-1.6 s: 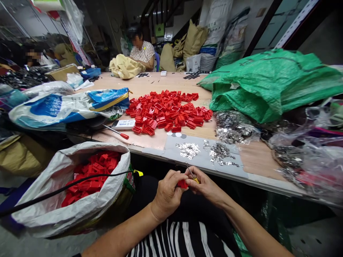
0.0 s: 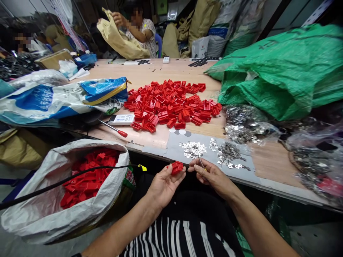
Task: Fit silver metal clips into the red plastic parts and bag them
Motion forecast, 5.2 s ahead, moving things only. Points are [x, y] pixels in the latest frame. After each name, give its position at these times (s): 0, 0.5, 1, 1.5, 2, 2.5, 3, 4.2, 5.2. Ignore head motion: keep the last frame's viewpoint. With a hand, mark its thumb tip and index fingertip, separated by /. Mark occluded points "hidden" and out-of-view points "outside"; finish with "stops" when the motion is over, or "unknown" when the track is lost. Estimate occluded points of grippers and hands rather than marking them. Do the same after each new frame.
red plastic part: [177, 168] [176, 172] [172, 172] [173, 163] [175, 161] [174, 161] [172, 152] [173, 153] [169, 169]
small yellow-handled screwdriver: [202, 164] [197, 156] [193, 151] [190, 165] [188, 169] [192, 159] [183, 161] hidden hidden
left hand: [172, 164]/[174, 166] [174, 170]/[171, 165] [172, 171]/[169, 162] [176, 163]/[171, 150] [179, 163]/[175, 151] [178, 164]/[174, 148] [176, 157]/[178, 148] [175, 158]/[178, 149] [164, 159]/[171, 162]
right hand: [195, 163]/[190, 164] [193, 157]/[192, 157] [190, 151]/[189, 153] [186, 166]/[182, 167] [190, 168]/[180, 167] [191, 162]/[183, 155] [184, 158]/[179, 157] [181, 158]/[178, 158] [181, 174]/[172, 163]

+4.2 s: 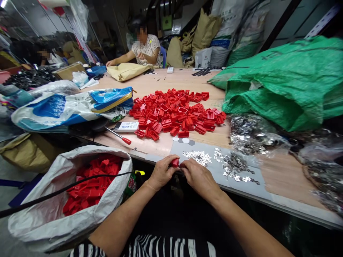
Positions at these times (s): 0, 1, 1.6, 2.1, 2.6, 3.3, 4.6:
red plastic part: [175, 163] [171, 180] [167, 185] hidden hidden hidden hidden
red plastic part: [183, 134] [183, 134] [183, 134] [183, 134] [182, 134] [171, 175] [176, 175]
small yellow-handled screwdriver: hidden hidden [180, 186] [131, 166] [154, 170] [185, 176] [187, 125]
left hand: [178, 168]/[181, 158] [166, 169]/[173, 172] [161, 176]/[161, 178] [147, 179]/[157, 171] [155, 176]/[166, 174] [177, 180]/[169, 165] [179, 176]/[174, 166]
right hand: [184, 168]/[180, 168] [182, 186]/[174, 173] [170, 192]/[173, 185] [122, 174]/[117, 162] [185, 139]/[183, 134] [178, 181]/[176, 184] [175, 130]/[178, 132]

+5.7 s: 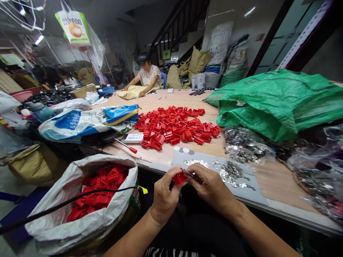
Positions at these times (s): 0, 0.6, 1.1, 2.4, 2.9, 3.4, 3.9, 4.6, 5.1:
red plastic part: [180, 178] [179, 179] [183, 184] [180, 181] [180, 178] [180, 175] [178, 175] [180, 169] [182, 170]
small yellow-handled screwdriver: [191, 175] [194, 177] [199, 177] hidden [211, 164] [210, 163] [205, 165] [195, 170] [197, 170]
left hand: [182, 182]/[182, 170] [183, 184]/[181, 171] [185, 188]/[186, 175] [182, 188]/[178, 178] [180, 185]/[175, 176] [181, 181]/[178, 172] [179, 182]/[174, 169] [182, 171]/[178, 158] [183, 172]/[181, 160]
right hand: [188, 173]/[186, 176] [188, 176]/[188, 181] [189, 179]/[194, 180] [203, 173]/[204, 178] [210, 166]/[209, 166] [209, 166]/[209, 166] [210, 166]/[210, 166] [188, 171]/[188, 176] [191, 177]/[187, 181]

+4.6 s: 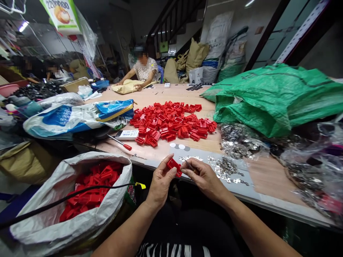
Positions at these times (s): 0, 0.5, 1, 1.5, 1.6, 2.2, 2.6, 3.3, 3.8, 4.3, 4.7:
red plastic part: [174, 167] [176, 169] [174, 166] [174, 167] [175, 168] [175, 169] [176, 169] [174, 177] [170, 179] [169, 180] [160, 178]
small yellow-handled screwdriver: [190, 167] [192, 167] [193, 168] [185, 175] [186, 175] [183, 175] hidden hidden hidden hidden [169, 179]
left hand: [177, 168]/[173, 154] [178, 170]/[176, 157] [178, 168]/[175, 156] [180, 173]/[179, 163] [181, 173]/[181, 162] [181, 174]/[182, 163] [181, 174]/[181, 165] [169, 170]/[174, 172] [165, 171]/[171, 172] [164, 172]/[168, 174] [154, 171]/[158, 172]
right hand: [183, 168]/[183, 173] [186, 174]/[182, 178] [186, 169]/[187, 169] [188, 175]/[183, 170] [188, 175]/[183, 173] [187, 175]/[182, 175] [185, 174]/[181, 174] [181, 181]/[174, 172] [179, 183]/[171, 173] [176, 177]/[170, 180] [159, 183]/[161, 178]

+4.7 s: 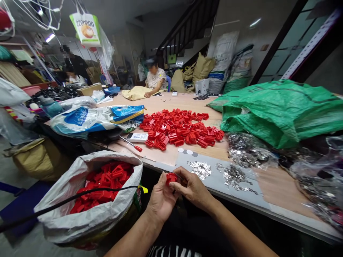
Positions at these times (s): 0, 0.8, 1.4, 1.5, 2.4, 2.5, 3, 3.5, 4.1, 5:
red plastic part: [171, 179] [164, 176] hidden hidden hidden hidden hidden hidden hidden hidden
red plastic part: hidden hidden hidden hidden [179, 145] [180, 144] [183, 182] [186, 186] [185, 178] [190, 177]
small yellow-handled screwdriver: [181, 180] [173, 174] [139, 164] hidden hidden hidden [186, 177] [222, 165] [216, 169] [204, 178]
left hand: [166, 173]/[169, 173] [160, 173]/[162, 173] [164, 179]/[169, 174] [163, 181]/[167, 177] [164, 189]/[164, 191] [166, 188]/[167, 189] [183, 182]/[179, 172] [185, 184]/[182, 179] [185, 176]/[182, 169] [194, 182]/[191, 170]
right hand: [171, 183]/[172, 179] [165, 178]/[169, 174] [128, 166]/[130, 162] [129, 166]/[128, 163] [182, 143]/[178, 142] [183, 142]/[179, 142] [184, 180]/[184, 181] [220, 165]/[217, 165] [220, 169]/[218, 170] [199, 176]/[200, 179]

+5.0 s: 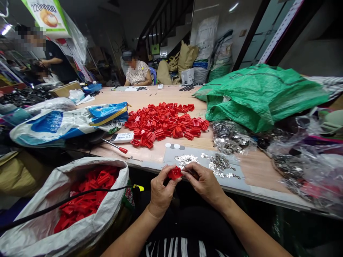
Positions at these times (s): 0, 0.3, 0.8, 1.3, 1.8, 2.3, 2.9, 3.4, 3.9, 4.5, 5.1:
red plastic part: [175, 173] [174, 176] [176, 179] [180, 193] [182, 198] [176, 186] [176, 185] [175, 183] [172, 176] [170, 172] [174, 173]
small yellow-handled screwdriver: [189, 172] [188, 175] [192, 174] [192, 189] [190, 189] [207, 162] [198, 153] [201, 156] [194, 161] [183, 171] [186, 177]
left hand: [179, 178]/[176, 166] [178, 181]/[175, 168] [179, 185]/[178, 173] [183, 198]/[185, 185] [185, 203]/[184, 190] [177, 188]/[174, 178] [176, 185]/[174, 178] [172, 179]/[173, 174] [169, 172]/[169, 163] [170, 169]/[169, 159] [175, 173]/[174, 163]
right hand: [183, 171]/[185, 173] [182, 173]/[182, 178] [183, 175]/[186, 176] [185, 191]/[188, 188] [189, 199]/[185, 194] [198, 163]/[197, 164] [198, 157]/[198, 158] [197, 158]/[197, 160] unknown

